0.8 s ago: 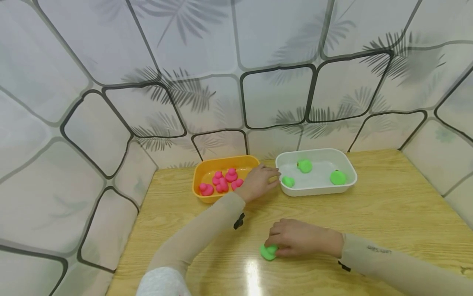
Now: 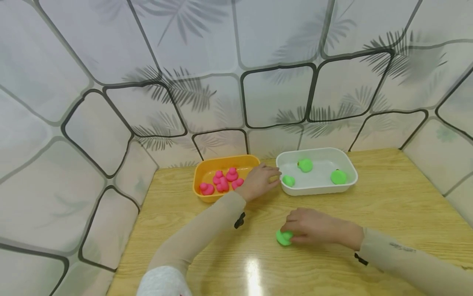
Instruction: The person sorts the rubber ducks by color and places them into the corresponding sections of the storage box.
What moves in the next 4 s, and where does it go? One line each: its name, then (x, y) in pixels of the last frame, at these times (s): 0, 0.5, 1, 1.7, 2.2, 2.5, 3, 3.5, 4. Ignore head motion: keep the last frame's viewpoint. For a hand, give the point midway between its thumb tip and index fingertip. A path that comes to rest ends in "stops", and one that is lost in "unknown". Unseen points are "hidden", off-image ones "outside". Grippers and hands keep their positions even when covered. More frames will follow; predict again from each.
green rubber duck: (284, 238) (293, 219) (303, 195) (313, 170) (315, 163) (316, 163) (321, 177) (321, 177) hidden
right hand: (285, 237) (295, 219) (306, 196) (317, 172) (318, 164) (319, 164) (317, 166) (319, 175) (315, 186)

